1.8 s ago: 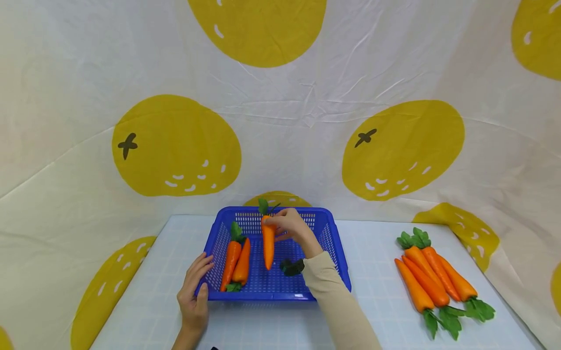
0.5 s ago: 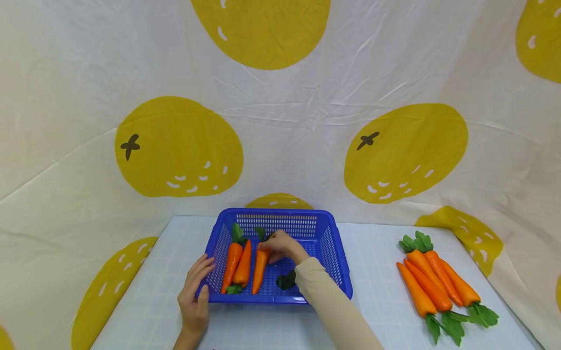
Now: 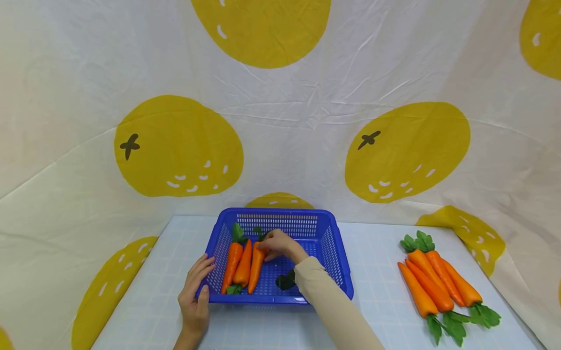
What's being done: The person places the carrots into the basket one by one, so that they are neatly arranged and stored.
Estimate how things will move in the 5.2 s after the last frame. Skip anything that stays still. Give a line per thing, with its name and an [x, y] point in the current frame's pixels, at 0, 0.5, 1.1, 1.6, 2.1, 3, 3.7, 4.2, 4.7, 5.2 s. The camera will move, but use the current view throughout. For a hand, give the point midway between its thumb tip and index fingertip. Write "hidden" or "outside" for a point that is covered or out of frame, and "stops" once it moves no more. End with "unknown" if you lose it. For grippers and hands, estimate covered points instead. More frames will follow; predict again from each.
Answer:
orange toy carrot with green leaves: [418, 291] [418, 291] [418, 291] [418, 291] [418, 291] [418, 291] [418, 291] [410, 290] [403, 289] [401, 281]
right hand: [256, 251] [255, 251] [262, 246] [270, 237] [315, 238] [418, 261] [417, 289] [410, 290] [401, 286] [401, 274]

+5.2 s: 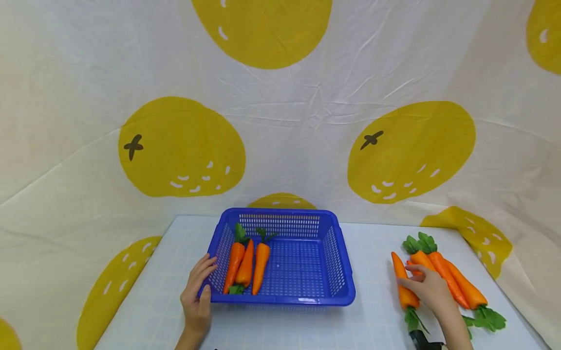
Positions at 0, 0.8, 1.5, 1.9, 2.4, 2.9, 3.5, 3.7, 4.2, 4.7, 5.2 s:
orange toy carrot with green leaves: [404, 283] [395, 261] [353, 238] [318, 234] [292, 237] [278, 245] [277, 259] [278, 262] [273, 264] stops
right hand: [404, 276] [401, 253] [356, 230] [319, 226] [293, 231] [277, 240] [275, 254] [275, 258] [278, 259] [275, 261] [274, 255]

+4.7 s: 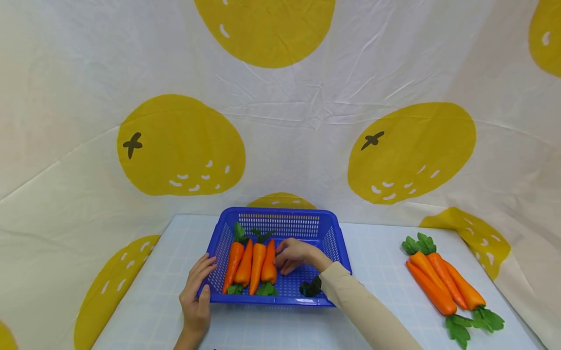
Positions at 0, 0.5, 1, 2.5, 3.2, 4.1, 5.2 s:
orange toy carrot with green leaves: [434, 291] [434, 291] [434, 291] [434, 291] [434, 291] [424, 296] [421, 289]
right hand: [274, 261] [273, 255] [285, 239] [424, 240] [429, 260] [414, 284] [413, 273]

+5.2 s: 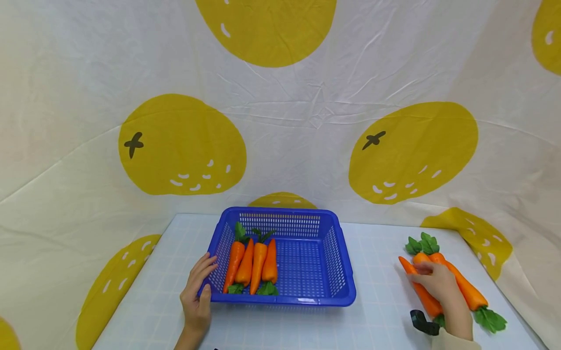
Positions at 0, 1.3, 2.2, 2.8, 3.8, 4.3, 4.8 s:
orange toy carrot with green leaves: [422, 290] [384, 262] [315, 228] [297, 239] [289, 262] stops
right hand: [414, 274] [373, 244] [305, 232] [287, 252] [284, 273] [284, 273] [289, 259]

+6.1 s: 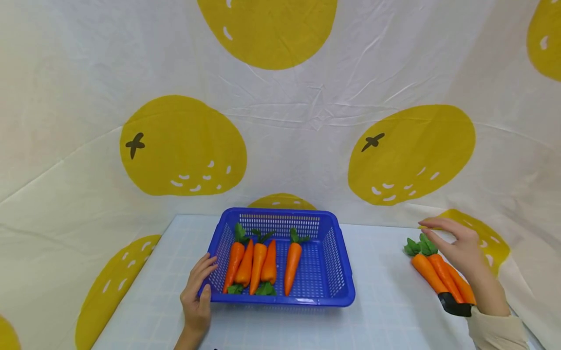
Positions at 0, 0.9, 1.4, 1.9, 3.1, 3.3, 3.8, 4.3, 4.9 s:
orange toy carrot with green leaves: [465, 291] hidden hidden [461, 265] [403, 219] [389, 214] [344, 215] [315, 236] [308, 251]

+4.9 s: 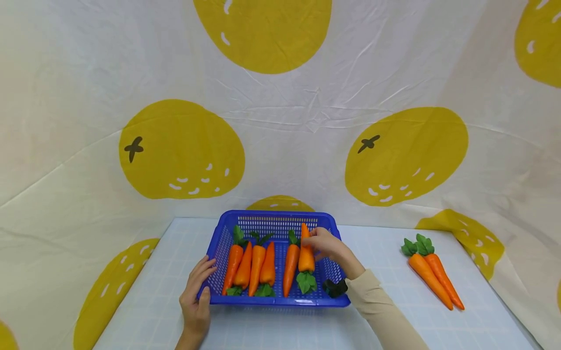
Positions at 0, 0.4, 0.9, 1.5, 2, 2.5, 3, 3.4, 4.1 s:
orange toy carrot with green leaves: [306, 252] [307, 259] [307, 267] [303, 268] [293, 270] stops
right hand: [304, 244] [305, 251] [304, 260] [299, 261] [292, 260] [289, 256] [296, 244] [333, 231] [420, 235]

